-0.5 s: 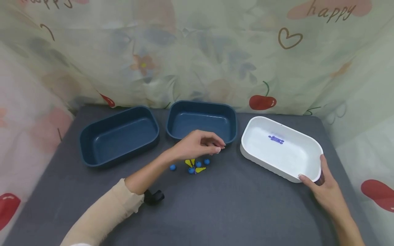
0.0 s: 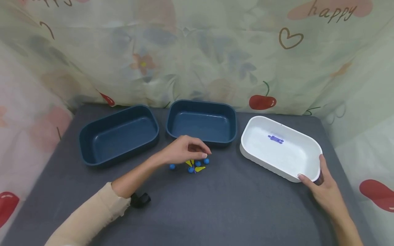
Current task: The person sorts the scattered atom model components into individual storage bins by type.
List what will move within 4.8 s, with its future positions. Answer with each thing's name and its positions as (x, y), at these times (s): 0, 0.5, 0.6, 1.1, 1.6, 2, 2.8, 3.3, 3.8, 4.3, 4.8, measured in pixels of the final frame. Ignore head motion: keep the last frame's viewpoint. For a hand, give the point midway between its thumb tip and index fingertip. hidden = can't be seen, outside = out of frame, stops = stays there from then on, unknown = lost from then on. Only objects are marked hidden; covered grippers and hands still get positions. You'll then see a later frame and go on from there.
purple bond stick: hidden (194, 169) (194, 169) (194, 169) (194, 169) (194, 168) (194, 169) (194, 169) (195, 166) (197, 164) (205, 163)
left hand: (208, 154) (194, 158) (192, 158) (190, 158) (192, 160) (193, 161) (193, 163) (193, 162) (193, 161) (194, 162) (201, 159)

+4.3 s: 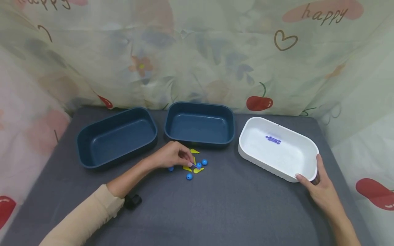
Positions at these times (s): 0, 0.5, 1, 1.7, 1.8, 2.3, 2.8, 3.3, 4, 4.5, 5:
purple bond stick: (195, 165) (203, 163) (215, 156) (235, 148) (239, 147) (255, 139) (269, 140) (282, 141) (280, 143) (275, 144) (273, 147)
left hand: (193, 163) (199, 160) (211, 155) (231, 148) (233, 147) (249, 140) (263, 138) (274, 140) (273, 142) (267, 144) (265, 144)

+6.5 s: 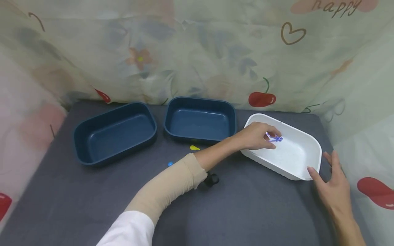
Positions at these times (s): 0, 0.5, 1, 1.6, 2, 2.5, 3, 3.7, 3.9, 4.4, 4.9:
left hand: (275, 142) (258, 137) (236, 125) (202, 113) (184, 114) (179, 116) (177, 118) (176, 121) (177, 121) unknown
right hand: (316, 157) (307, 151) (283, 147) (252, 143) (233, 145) (218, 150) (210, 153) (202, 157) stops

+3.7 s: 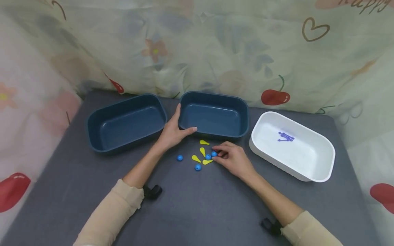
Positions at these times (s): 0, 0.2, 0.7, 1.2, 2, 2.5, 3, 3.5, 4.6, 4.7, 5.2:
blue atom ball: (214, 154) (214, 154) (214, 154) (217, 155) (217, 144) (215, 128) (211, 121) (211, 111) (207, 110) stops
right hand: (211, 153) (210, 153) (210, 153) (213, 154) (213, 145) (212, 130) (208, 121) (208, 112) (205, 110) stops

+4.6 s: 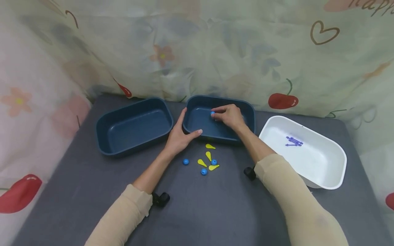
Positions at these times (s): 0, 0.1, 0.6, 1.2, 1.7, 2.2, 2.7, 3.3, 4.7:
blue atom ball: (213, 113) (212, 114) (212, 115) (190, 125) stops
right hand: (211, 113) (211, 113) (210, 115) (213, 103) (215, 113) (215, 136) (216, 153) (215, 160) (212, 160)

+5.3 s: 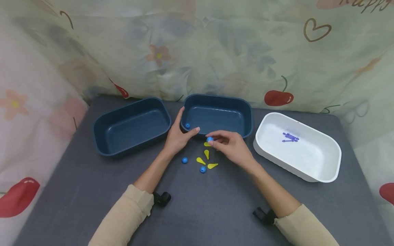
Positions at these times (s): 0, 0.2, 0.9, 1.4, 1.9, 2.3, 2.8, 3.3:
blue atom ball: (210, 139) (212, 129) (215, 110) (213, 107) (212, 108) (211, 109) (211, 112) (212, 112)
right hand: (208, 140) (209, 130) (212, 111) (211, 108) (211, 108) (210, 109) stops

